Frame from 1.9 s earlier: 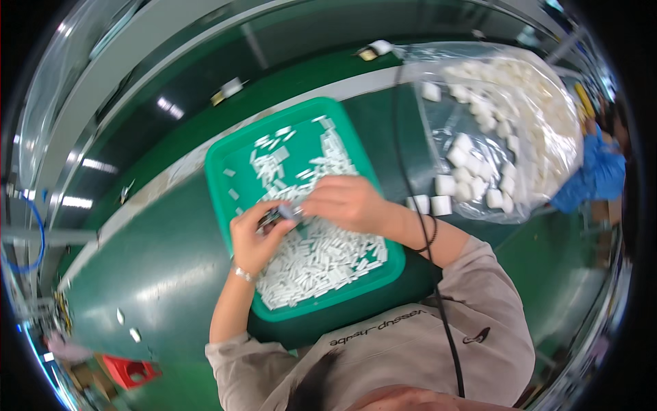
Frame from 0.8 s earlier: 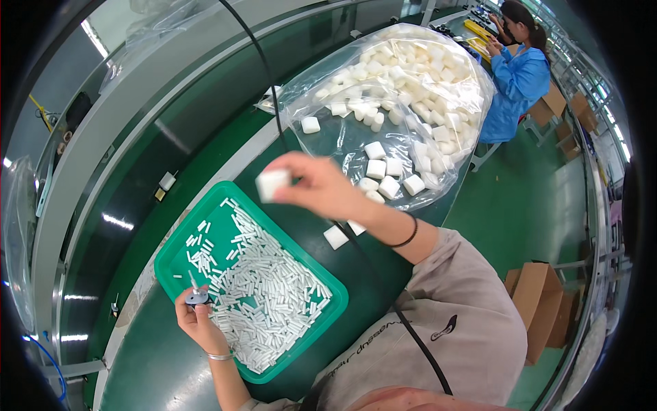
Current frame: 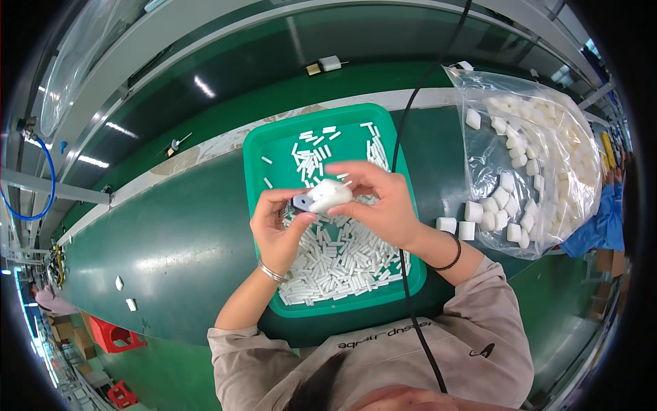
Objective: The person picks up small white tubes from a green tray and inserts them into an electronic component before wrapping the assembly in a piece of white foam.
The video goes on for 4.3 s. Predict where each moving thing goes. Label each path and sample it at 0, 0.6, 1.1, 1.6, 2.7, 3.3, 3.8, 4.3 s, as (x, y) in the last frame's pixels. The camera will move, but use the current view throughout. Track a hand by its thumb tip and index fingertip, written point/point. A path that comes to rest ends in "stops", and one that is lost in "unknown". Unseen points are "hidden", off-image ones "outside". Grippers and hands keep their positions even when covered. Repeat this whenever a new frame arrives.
electronic component with grey cap: (299, 203) (308, 203) (252, 148) hidden (280, 88) stops
electronic component with grey cap: (174, 147) (174, 147) (174, 147) (174, 147) (302, 197) (297, 199) (324, 212) (322, 216)
white foam sleeve: (328, 195) (332, 193) (271, 138) (175, 121) (283, 74) stops
small white tube: hidden hidden hidden hidden (359, 173) (361, 180) (353, 198) (349, 205)
left hand: (316, 211)/(295, 190) (326, 213)/(309, 189) (269, 154)/(261, 139) (205, 124)/(194, 112) (323, 196)/(307, 166) (324, 199)/(304, 169) (337, 211)/(326, 189) (346, 219)/(334, 189)
right hand: (336, 204)/(334, 169) (338, 206)/(350, 186) (352, 182)/(366, 121) (359, 234)/(352, 221) (369, 177)/(351, 161) (370, 180)/(350, 148) (355, 198)/(352, 184) (363, 210)/(363, 202)

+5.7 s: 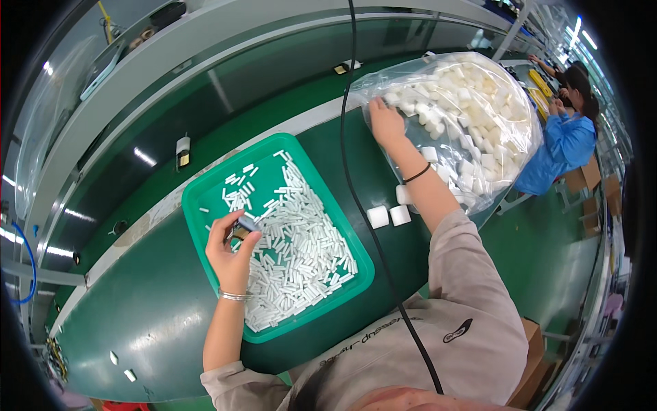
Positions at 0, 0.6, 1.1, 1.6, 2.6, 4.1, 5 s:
electronic component with grey cap: (242, 227) (238, 226) (237, 222) (229, 223) (238, 223) (212, 222) (223, 221)
white foam sleeve: hidden hidden hidden hidden (308, 150) (247, 212) (237, 199)
small white tube: hidden hidden hidden hidden (261, 215) (217, 195) hidden
clear plastic bag of foam sleeves: (457, 125) (457, 122) (457, 127) (445, 124) stops
left hand: (261, 231)/(242, 212) (258, 230)/(240, 211) (249, 234)/(230, 218) (246, 233)/(227, 217) (258, 229)/(240, 211) (214, 215)/(212, 212) (245, 227)/(229, 213)
right hand: (375, 109)/(376, 103) (404, 98)/(406, 86) (415, 63)/(426, 59) (397, 88)/(391, 83) (314, 153)/(306, 136) (271, 212)/(260, 200) (267, 207)/(261, 191)

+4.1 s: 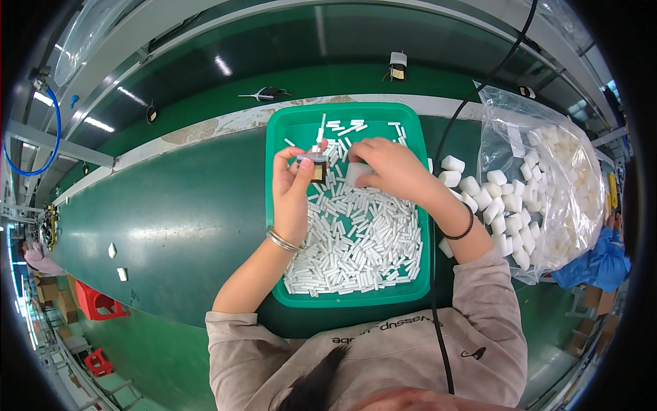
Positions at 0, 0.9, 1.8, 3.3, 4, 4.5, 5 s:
electronic component with grey cap: (314, 166) (341, 177) (339, 180) (343, 71) stops
electronic component with grey cap: (267, 95) (267, 95) (267, 95) (267, 95) (315, 137) (312, 161) (340, 183)
white foam sleeve: (358, 174) (376, 164) (365, 176) (358, 57) stops
small white tube: hidden hidden hidden (373, 175) (384, 159) (379, 172) (362, 185)
left hand: (308, 155)/(306, 150) (340, 185)/(328, 162) (348, 190)/(330, 163) (354, 90)/(357, 62) (324, 152)/(313, 113) (325, 173)/(312, 141) (357, 193)/(344, 167)
right hand: (362, 177)/(356, 160) (373, 176)/(374, 156) (366, 184)/(374, 159) (377, 176)/(372, 167) (393, 156)/(388, 152) (386, 170)/(381, 164) (379, 187)/(379, 178)

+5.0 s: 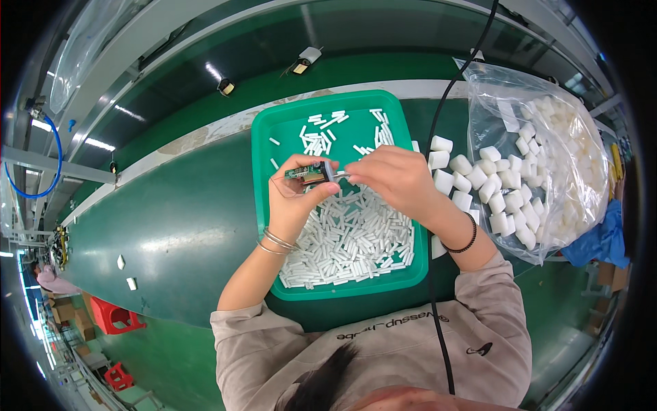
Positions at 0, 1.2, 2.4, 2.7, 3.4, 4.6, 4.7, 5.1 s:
electronic component with grey cap: (314, 173) (312, 172) (303, 183) (307, 185) (298, 188) (274, 63) stops
electronic component with grey cap: (226, 86) (226, 86) (226, 86) (226, 86) (226, 86) (340, 52) (326, 44) (296, 148)
white foam sleeve: hidden (457, 103) (333, 173) (338, 174) (335, 176) (276, 71) stops
left hand: (340, 183)/(324, 159) (325, 182)/(320, 157) (333, 190)/(318, 171) (337, 192)/(322, 175) (337, 193)/(320, 174) (330, 57)/(338, 44) (330, 59)/(323, 43) (298, 153)/(296, 137)
right hand: (360, 175)/(359, 165) (457, 110)/(455, 98) (350, 186)/(359, 155) (351, 188)/(368, 165) (353, 183)/(369, 176) (359, 204)/(353, 198) (351, 188)/(349, 183) (371, 151)/(366, 140)

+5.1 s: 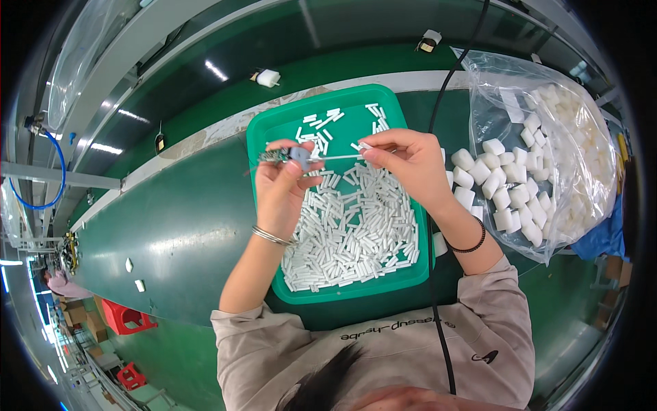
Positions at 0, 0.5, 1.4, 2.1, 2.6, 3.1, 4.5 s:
electronic component with grey cap: (287, 157) (285, 172) (308, 191) (302, 176) (294, 180) (308, 189) (182, 120)
white foam sleeve: hidden hidden (432, 159) (435, 152) (374, 169) (353, 181) (193, 108)
small white tube: (364, 150) (357, 164) (343, 187) (333, 160) (327, 158) hidden hidden
left hand: (295, 157)/(293, 140) (298, 168)/(295, 153) (335, 187)/(323, 174) (311, 171)/(306, 160) (304, 176)/(298, 160) (329, 189)/(316, 167) (189, 107)/(177, 110)
right hand: (370, 152)/(365, 140) (367, 165)/(360, 154) (365, 193)/(361, 186) (437, 156)/(435, 139) (380, 178)/(364, 141) (358, 190)/(361, 151) (366, 215)/(357, 190)

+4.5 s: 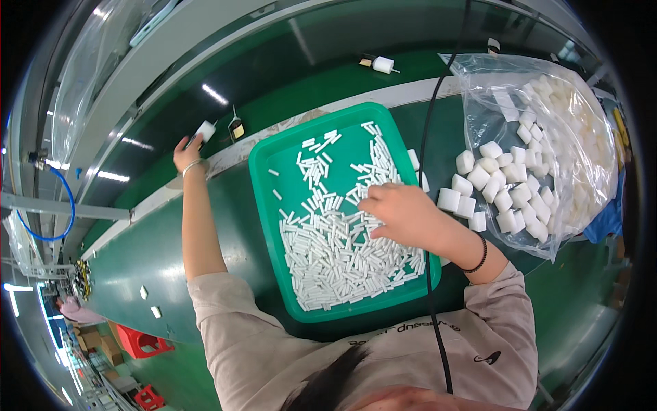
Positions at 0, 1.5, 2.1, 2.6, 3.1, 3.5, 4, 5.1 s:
electronic component with grey cap: (195, 142) (243, 130) stops
electronic component with grey cap: (236, 128) (327, 197) (341, 210) (334, 208) (331, 201) (332, 198) (325, 198) (321, 211)
white foam sleeve: (205, 130) (254, 120) stops
white foam sleeve: (465, 161) (465, 161) (465, 161) (465, 161) (470, 163) (472, 164) (492, 131) (355, 197)
small white tube: hidden (374, 173) (365, 193) (361, 197) (354, 188) (352, 176) (350, 169) hidden
left hand: (201, 130)/(189, 132) (334, 191)/(333, 173) (356, 211)/(355, 188) (348, 206)/(344, 187) (339, 199)/(342, 188) (335, 189)/(339, 180) (332, 185)/(338, 175) (351, 211)/(330, 192)
right hand: (377, 227)/(366, 204) (386, 170)/(379, 162) (373, 192)/(375, 186) (374, 192)/(375, 186) (412, 158)/(422, 150) (468, 157)/(476, 147) (489, 144)/(486, 124) (360, 210)/(368, 181)

